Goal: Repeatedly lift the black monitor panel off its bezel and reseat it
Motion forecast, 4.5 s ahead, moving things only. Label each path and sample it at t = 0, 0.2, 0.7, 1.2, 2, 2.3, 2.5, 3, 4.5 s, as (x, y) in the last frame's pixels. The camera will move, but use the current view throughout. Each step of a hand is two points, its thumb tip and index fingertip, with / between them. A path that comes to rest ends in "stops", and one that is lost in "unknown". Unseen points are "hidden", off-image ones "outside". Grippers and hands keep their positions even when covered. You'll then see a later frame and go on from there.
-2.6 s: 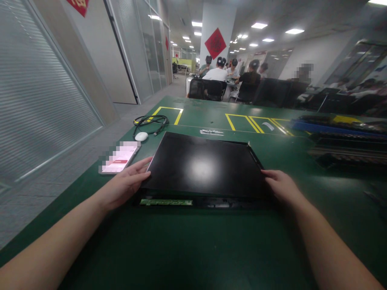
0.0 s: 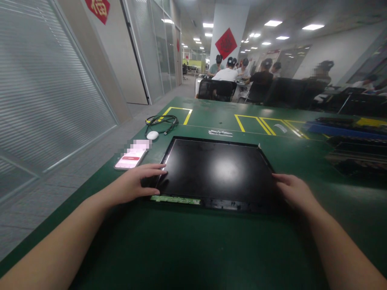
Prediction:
left hand: (160, 191)/(168, 173) (159, 192)/(168, 173) (159, 191)/(168, 177) (161, 184)/(166, 170) (161, 182)/(164, 167) (159, 176)/(160, 165) (159, 174)/(160, 163) (160, 175)/(165, 168) (168, 179)/(165, 161)

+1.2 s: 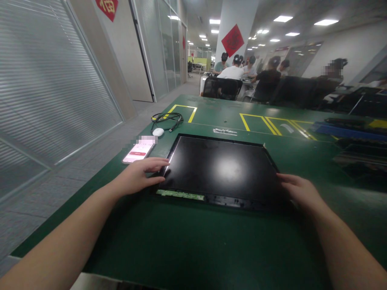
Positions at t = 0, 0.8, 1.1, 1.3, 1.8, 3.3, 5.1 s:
black monitor panel: (221, 166) (221, 168) (221, 168) (221, 168) (218, 167) (217, 166) (221, 158)
left hand: (166, 179)/(171, 166) (167, 177)/(169, 163) (164, 171)/(165, 161) (164, 170)/(166, 159) (165, 171)/(170, 165) (173, 174)/(170, 157) (166, 166)/(166, 146)
right hand: (281, 184)/(275, 176) (282, 184)/(275, 176) (283, 182)/(276, 176) (284, 183)/(277, 176) (282, 182)/(275, 175) (279, 182)/(274, 175) (280, 174)/(276, 172)

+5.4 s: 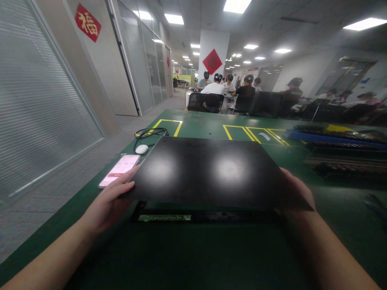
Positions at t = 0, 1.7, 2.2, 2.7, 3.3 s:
black monitor panel: (214, 170) hidden hidden (286, 167) (282, 168)
left hand: (137, 179)/(148, 165) (159, 213)/(168, 194) stops

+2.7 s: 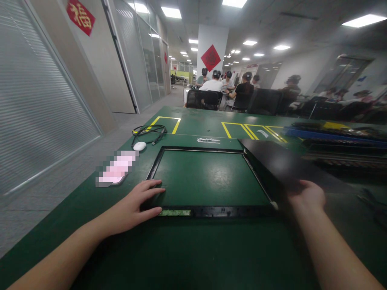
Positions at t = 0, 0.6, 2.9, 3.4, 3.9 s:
black monitor panel: (283, 164) (280, 164) (210, 170) (187, 165) (198, 169)
left hand: (158, 209)/(166, 190) (159, 209)/(167, 190) (134, 177)/(146, 162) (123, 172)/(134, 158) (142, 179)/(148, 163)
right hand: (294, 182)/(302, 180) (289, 183)/(295, 180) (273, 176)/(271, 175) (264, 177)/(258, 170) (266, 176)/(264, 172)

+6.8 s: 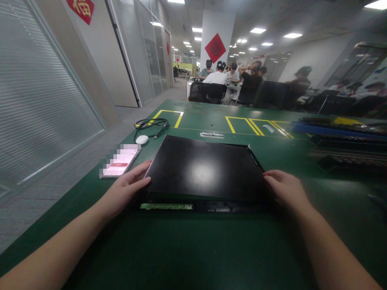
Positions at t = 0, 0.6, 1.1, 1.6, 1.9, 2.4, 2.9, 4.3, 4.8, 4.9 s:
left hand: (153, 177)/(155, 162) (154, 177)/(156, 163) (154, 177)/(156, 163) (152, 177)/(154, 163) (150, 176)/(153, 161) (151, 178)/(153, 162) (154, 180)/(155, 169) (154, 184)/(156, 173) stops

